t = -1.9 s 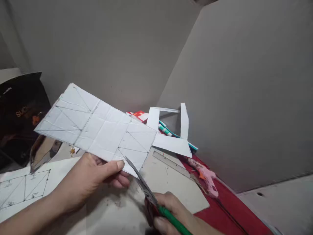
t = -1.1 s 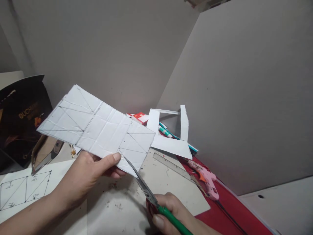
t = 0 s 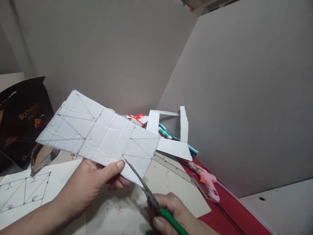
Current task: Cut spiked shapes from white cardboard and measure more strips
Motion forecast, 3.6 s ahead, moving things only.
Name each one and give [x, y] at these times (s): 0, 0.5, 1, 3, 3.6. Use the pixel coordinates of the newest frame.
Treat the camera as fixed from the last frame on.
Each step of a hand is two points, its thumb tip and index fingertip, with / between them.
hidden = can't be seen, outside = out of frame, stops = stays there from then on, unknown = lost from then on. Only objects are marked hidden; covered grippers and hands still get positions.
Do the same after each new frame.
white cardboard sheet with zigzag lines: [101, 136] [101, 138] [100, 138] [93, 121] [124, 153]
scissors with green and red handles: [153, 200] [153, 200] [156, 201] [176, 181] [181, 170]
left hand: [127, 161]/[129, 173] [125, 159]/[126, 183] [127, 162]/[126, 189] [102, 139]/[101, 142] [128, 169]/[129, 165]
right hand: [156, 226]/[157, 230] [155, 223]/[156, 225] [157, 232]/[156, 225] [178, 196]/[171, 204] [163, 181]/[160, 181]

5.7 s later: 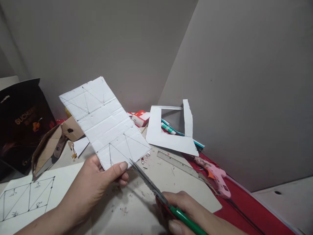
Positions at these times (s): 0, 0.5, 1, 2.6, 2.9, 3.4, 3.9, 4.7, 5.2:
white cardboard sheet with zigzag lines: [104, 124] [107, 126] [108, 127] [110, 129] [110, 129] [112, 126] [111, 126] [114, 132] [116, 136]
left hand: [130, 161]/[125, 165] [130, 163]/[127, 172] [131, 165]/[128, 173] [133, 169]/[129, 177] [133, 169]/[128, 181] [133, 166]/[131, 174] [127, 156]/[126, 147] [130, 161]/[133, 150] [133, 166]/[138, 156]

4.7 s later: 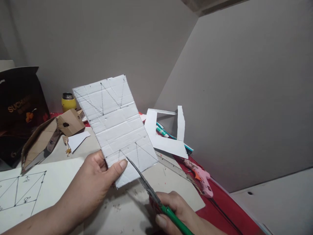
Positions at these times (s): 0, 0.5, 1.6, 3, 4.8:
white cardboard sheet with zigzag lines: [115, 128] [117, 132] [125, 134] [130, 133] [166, 147]
scissors with green and red handles: [156, 198] [156, 199] [158, 198] [167, 196] [182, 203]
left hand: [130, 157]/[132, 147] [133, 161]/[136, 153] [135, 169]/[138, 157] [131, 160]/[137, 151] [127, 177]/[127, 189]
right hand: [159, 223]/[155, 226] [157, 219]/[154, 223] [161, 220]/[159, 226] [180, 219]/[187, 228] [201, 223]/[211, 223]

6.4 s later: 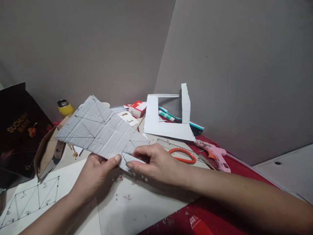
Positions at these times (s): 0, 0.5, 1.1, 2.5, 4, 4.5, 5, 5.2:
white cardboard sheet with zigzag lines: [104, 132] [89, 126] [112, 133] [94, 128] [39, 125] [46, 128] [48, 129] [53, 130]
scissors with green and red handles: [179, 157] [179, 157] [179, 157] [188, 167] hidden hidden [148, 178] [148, 181]
small white cardboard triangle: hidden [140, 195] [145, 207] stops
left hand: [125, 156]/[114, 174] [111, 144]/[111, 156] [116, 147]/[122, 158] [123, 155]/[115, 146] [90, 140]/[85, 124] [96, 141]/[95, 130] [98, 144]/[100, 140] [99, 146]/[103, 145]
right hand: [128, 164]/[137, 169] [128, 181]/[145, 184] [153, 154]/[149, 156] [153, 153]/[147, 154] unknown

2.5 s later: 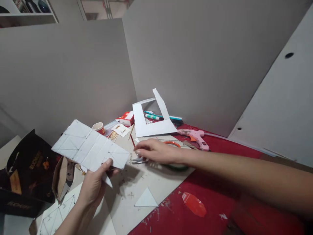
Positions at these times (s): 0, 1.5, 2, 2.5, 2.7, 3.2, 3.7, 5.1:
white cardboard sheet with zigzag lines: [89, 148] [56, 155] [60, 156] [62, 156] [64, 156] [69, 157] [71, 157] [71, 154]
scissors with green and red handles: [164, 157] hidden hidden [138, 173] [140, 176] [140, 176] [140, 176] [143, 174]
left hand: [113, 160]/[108, 156] [87, 155]/[83, 146] [91, 156]/[92, 149] [93, 157]/[96, 155] [94, 158]/[99, 158] [100, 160]/[98, 154] [100, 159]/[99, 154] [100, 158]/[103, 157]

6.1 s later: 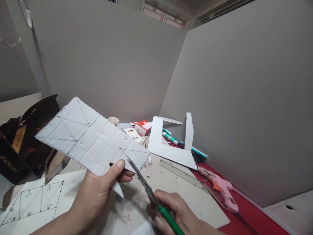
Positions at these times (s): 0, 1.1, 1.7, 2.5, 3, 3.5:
white cardboard sheet with zigzag lines: [92, 139] [95, 142] [96, 143] [98, 145] [98, 143] [85, 124]
scissors with green and red handles: [154, 198] [153, 198] [154, 198] [156, 199] [155, 197] [170, 187]
left hand: [124, 159]/[126, 167] [120, 163]/[116, 152] [121, 163]/[123, 164] [124, 167]/[126, 170] [122, 163]/[125, 166] [104, 138]/[105, 138]
right hand: [152, 220]/[159, 218] [153, 217]/[158, 215] [152, 218]/[160, 217] [153, 216]/[162, 217] [155, 217]/[158, 217] [179, 208]/[164, 204]

